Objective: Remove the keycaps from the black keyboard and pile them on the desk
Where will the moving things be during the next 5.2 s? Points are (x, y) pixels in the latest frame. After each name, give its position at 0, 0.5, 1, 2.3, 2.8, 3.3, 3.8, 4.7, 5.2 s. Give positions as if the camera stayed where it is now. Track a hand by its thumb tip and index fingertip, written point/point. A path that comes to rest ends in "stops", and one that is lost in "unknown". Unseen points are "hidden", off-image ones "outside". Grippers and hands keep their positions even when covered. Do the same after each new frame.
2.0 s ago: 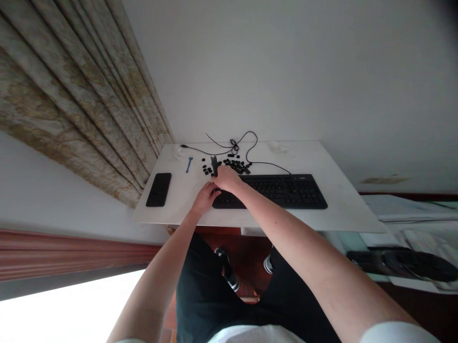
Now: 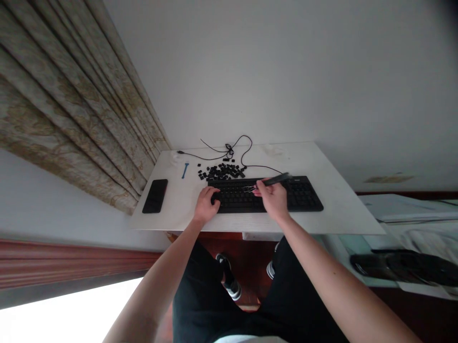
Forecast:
black wire keycap puller: (270, 182) (226, 181) (221, 180) (287, 193) (283, 192) (285, 191) (284, 186) (226, 178) (232, 187)
black keycap: hidden hidden hidden (213, 191) (210, 163) hidden hidden hidden hidden
left hand: (215, 201)/(220, 193) (216, 200)/(219, 192) (215, 199)/(218, 196) (211, 191)/(215, 190) (210, 164)/(212, 163) (214, 188)/(220, 185) (215, 199)/(221, 193) (221, 200)/(223, 194) (224, 197)/(225, 195)
right hand: (259, 182)/(260, 184) (219, 184)/(222, 186) (217, 188)/(217, 188) (276, 189)/(277, 185) (274, 190)/(273, 186) (275, 189)/(276, 185) (271, 184)/(272, 186) (221, 187)/(223, 188) (222, 194)/(223, 194)

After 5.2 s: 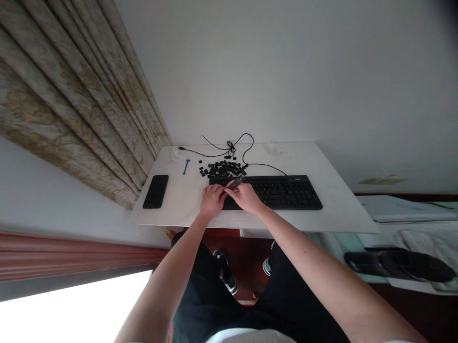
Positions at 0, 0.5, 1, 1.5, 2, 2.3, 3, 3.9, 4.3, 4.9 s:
black wire keycap puller: (235, 184) (249, 186) (282, 191) (284, 189) (284, 186) (248, 178) (233, 176) (240, 178) (242, 187) (273, 187)
left hand: (225, 194)/(227, 192) (223, 193)/(226, 192) (214, 177)/(217, 175) (215, 171)/(220, 168) (217, 195)/(225, 188) (221, 196)/(226, 188) (225, 195)/(227, 191) (231, 194)/(231, 192) stops
right hand: (225, 191)/(225, 191) (240, 187)/(240, 187) (272, 189)/(272, 186) (275, 187)/(275, 185) (272, 183)/(272, 184) (239, 180)/(242, 185) (226, 182)/(230, 183) (232, 186)/(232, 187) (232, 190)/(232, 192) (261, 187)/(260, 186)

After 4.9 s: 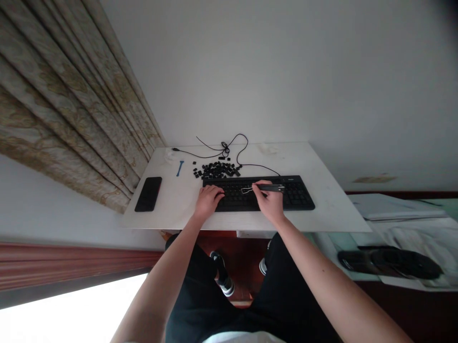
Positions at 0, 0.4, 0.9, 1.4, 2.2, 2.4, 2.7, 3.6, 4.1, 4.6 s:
black wire keycap puller: (266, 188) (274, 192) (276, 190) (272, 187) (237, 178) (236, 176) (231, 184) (240, 203) (289, 193) (286, 193)
black keycap: hidden hidden hidden hidden hidden hidden hidden hidden (225, 190) (223, 167)
left hand: (223, 195)/(223, 194) (219, 176)/(222, 175) (219, 179)/(225, 177) (223, 199)/(228, 190) (222, 194)/(227, 191) (224, 194)/(227, 193) (225, 195)/(226, 196) (226, 196)/(229, 195) (223, 192)/(227, 191) (224, 168)/(226, 168)
right hand: (253, 188)/(253, 187) (265, 190)/(265, 187) (267, 188)/(267, 186) (261, 185)/(261, 187) (228, 184)/(232, 189) (227, 185)/(230, 187) (225, 188)/(226, 189) (230, 203)/(226, 199) (279, 189)/(279, 186) (278, 190)/(278, 186)

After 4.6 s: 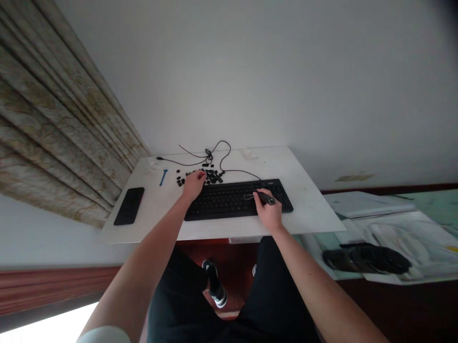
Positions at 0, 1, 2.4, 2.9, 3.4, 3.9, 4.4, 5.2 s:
black wire keycap puller: (263, 197) (268, 195) (218, 186) (221, 204) (280, 194) (279, 194) (281, 194) (231, 187)
black keycap: hidden hidden hidden hidden (209, 192) (206, 170) (225, 160) (225, 160)
left hand: (205, 176)/(207, 176) (201, 205)/(208, 199) (213, 203)/(213, 200) (214, 204)/(215, 201) (207, 193)/(211, 192) (207, 172)/(208, 170) (207, 201)/(213, 197) (214, 205)/(216, 197)
right hand: (256, 195)/(257, 191) (258, 192)/(259, 192) (212, 194)/(211, 196) (212, 205)/(212, 203) (270, 189)/(271, 189) (271, 191)/(272, 190) (272, 190)/(273, 190) (221, 189)/(224, 194)

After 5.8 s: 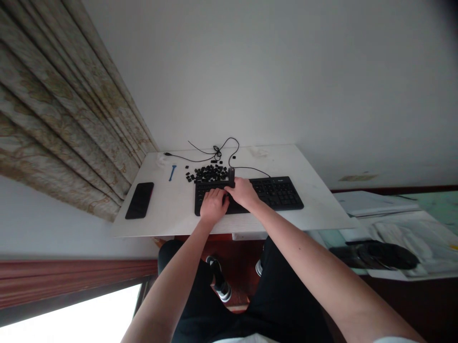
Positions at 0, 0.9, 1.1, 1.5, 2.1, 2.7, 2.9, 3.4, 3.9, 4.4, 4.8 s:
black wire keycap puller: (231, 178) (240, 196) (238, 199) (243, 203) (287, 190) (288, 189) (289, 188) (280, 184) (247, 180) (244, 185) (247, 197)
left hand: (226, 199)/(226, 197) (229, 199)/(230, 195) (229, 199)/(230, 195) (228, 199)/(229, 197) (220, 181)/(222, 179) (218, 177)/(223, 174) (223, 188)/(230, 185) (224, 198)/(232, 191) (227, 199)/(232, 189) (235, 199)/(234, 197) (235, 198)/(236, 197)
right hand: (226, 187)/(229, 188) (231, 198)/(230, 198) (231, 201)/(229, 199) (233, 203)/(231, 199) (280, 187)/(280, 182) (281, 186)/(280, 182) (281, 186)/(281, 182) (269, 183)/(269, 186) (237, 185)/(240, 190) (234, 190)/(235, 191) (237, 198)/(236, 197)

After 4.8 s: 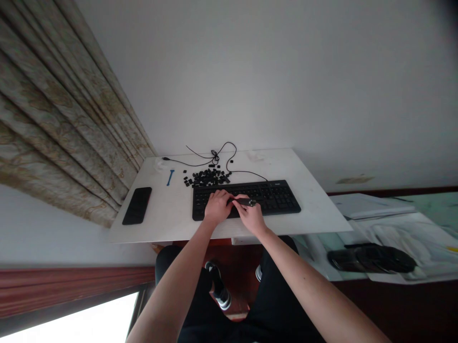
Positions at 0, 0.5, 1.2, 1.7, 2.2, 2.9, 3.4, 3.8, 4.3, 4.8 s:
black wire keycap puller: (244, 201) (286, 189) (301, 189) (302, 189) (310, 192) (249, 184) (244, 183) (243, 182) (244, 182) (247, 194)
black keycap: hidden (231, 197) (219, 173) hidden hidden hidden hidden hidden hidden hidden
left hand: (232, 202)/(234, 201) (230, 199)/(231, 199) (219, 174)/(220, 174) (225, 186)/(230, 184) (226, 201)/(234, 195) (230, 204)/(236, 194) (236, 203)/(236, 200) (233, 199)/(235, 199) (232, 200)/(234, 199) (237, 200)/(238, 200)
right hand: (235, 203)/(233, 201) (275, 187)/(275, 187) (292, 186)/(291, 188) (292, 185)/(291, 188) (300, 188)/(298, 189) (239, 189)/(242, 194) (236, 192)/(239, 192) (236, 190)/(239, 191) (236, 191)/(238, 193) (237, 199)/(238, 199)

